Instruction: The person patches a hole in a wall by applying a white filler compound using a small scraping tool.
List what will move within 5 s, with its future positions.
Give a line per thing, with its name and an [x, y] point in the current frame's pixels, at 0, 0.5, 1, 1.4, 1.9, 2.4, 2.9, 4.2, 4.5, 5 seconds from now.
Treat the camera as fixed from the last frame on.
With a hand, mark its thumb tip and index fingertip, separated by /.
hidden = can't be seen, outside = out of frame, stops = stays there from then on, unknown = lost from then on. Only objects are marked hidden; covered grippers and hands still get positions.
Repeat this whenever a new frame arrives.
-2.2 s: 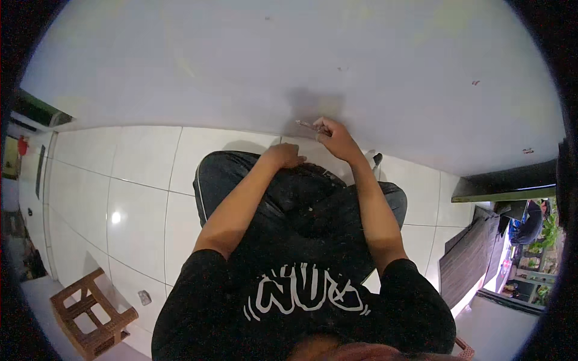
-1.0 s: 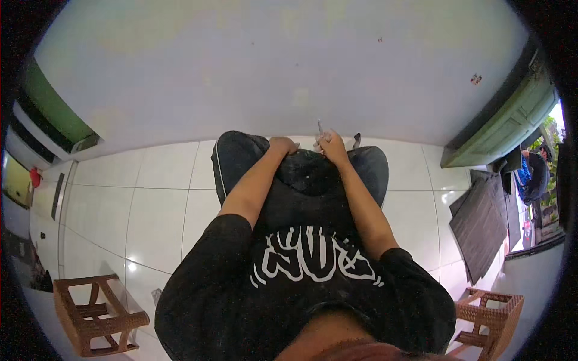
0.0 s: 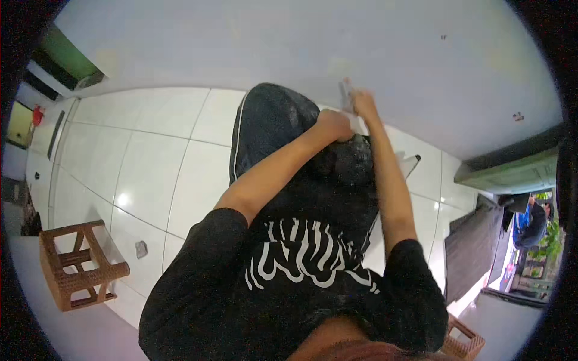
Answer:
small metal scraping tool: [348, 94] [336, 81] [343, 83] [342, 78] [337, 72] [340, 77] [339, 74] [337, 72] [338, 73] [345, 77]
left hand: [356, 133]/[340, 129] [333, 85]/[337, 91] [338, 86]/[341, 96] [330, 107]/[326, 110] [311, 100]/[303, 103] [321, 100]/[311, 107] [325, 102]/[314, 107] [322, 102]/[313, 104] stops
right hand: [350, 89]/[351, 95] [335, 83]/[335, 87] [346, 84]/[348, 88] [340, 77]/[346, 84] [337, 77]/[345, 83] [337, 77]/[348, 87] [336, 74]/[344, 85] [336, 72]/[339, 82] [338, 76]/[340, 81] [344, 75]/[350, 84]

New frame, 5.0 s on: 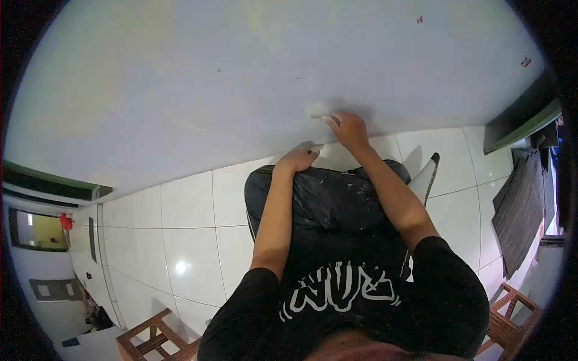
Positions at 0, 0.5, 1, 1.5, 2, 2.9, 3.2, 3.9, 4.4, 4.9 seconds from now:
right hand: [323, 116]/[335, 120] [323, 115]/[335, 118] [325, 115]/[336, 118] [323, 114]/[335, 119] [323, 111]/[339, 120] [315, 115]/[327, 130] [315, 115]/[321, 128] [314, 116]/[323, 133] stops

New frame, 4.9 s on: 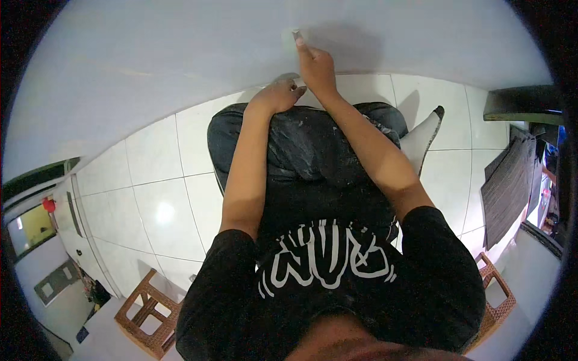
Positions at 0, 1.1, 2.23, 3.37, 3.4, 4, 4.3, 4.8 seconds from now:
small metal scraping tool: [301, 42] [302, 41] [302, 40] [299, 39] [300, 39] [298, 38] [298, 44] [314, 30]
right hand: [296, 41]/[308, 64] [297, 40]/[311, 65] [298, 41]/[309, 65] [295, 38]/[301, 63] [296, 38]/[302, 63] [295, 39]/[308, 64] [293, 42]/[309, 65] [310, 33]/[325, 44]

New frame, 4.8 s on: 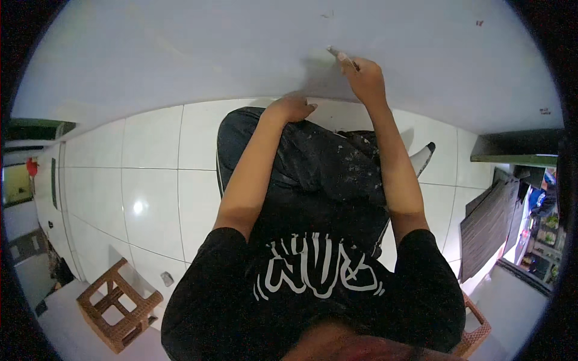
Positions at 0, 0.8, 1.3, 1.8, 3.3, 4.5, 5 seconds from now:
small metal scraping tool: [342, 57] [346, 64] [345, 66] [349, 67] [347, 72] [345, 65] [341, 69]
right hand: [340, 58]/[348, 71] [342, 62]/[355, 78] [340, 67]/[354, 77] [341, 68]/[357, 80] [340, 70]/[355, 82] [339, 70]/[353, 80] [336, 69]/[349, 81]

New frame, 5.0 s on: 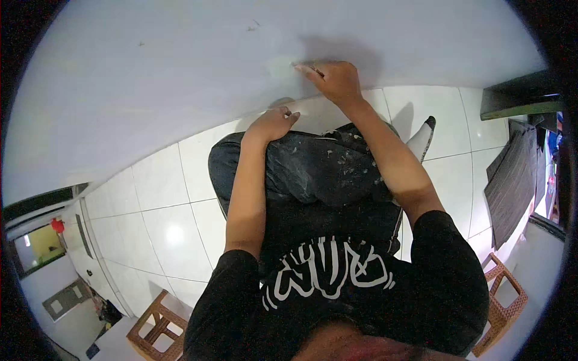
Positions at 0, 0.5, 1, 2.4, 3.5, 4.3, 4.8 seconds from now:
small metal scraping tool: [307, 68] [308, 73] [308, 73] [302, 72] [300, 75] [296, 79] [295, 76]
right hand: [300, 71]/[320, 77] [300, 74]/[321, 80] [299, 75]/[324, 80] [295, 76]/[317, 81] [293, 79]/[309, 82] [286, 82]/[306, 85] [286, 79]/[307, 85]

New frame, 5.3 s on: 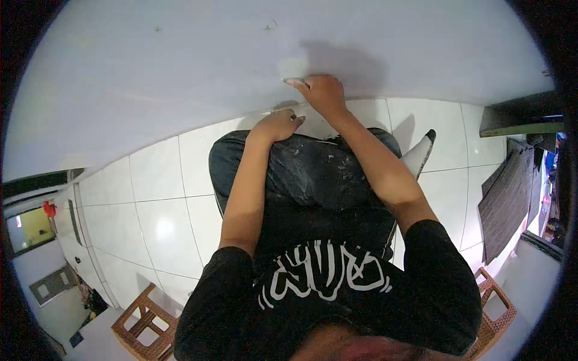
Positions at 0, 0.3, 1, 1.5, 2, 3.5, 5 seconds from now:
small metal scraping tool: [297, 80] [290, 82] [296, 94] [293, 93] [298, 81] [300, 78] [304, 70]
left hand: [302, 119]/[290, 122] [299, 120]/[290, 120] [303, 114]/[294, 111] [295, 99]/[292, 97] [303, 109]/[297, 107] [296, 112]/[288, 112] [298, 113]/[291, 117]
right hand: [287, 83]/[307, 89] [286, 83]/[307, 91] [297, 97]/[305, 98] [296, 96]/[299, 94] [297, 81]/[309, 78] [295, 77]/[309, 81] [297, 73]/[310, 77]

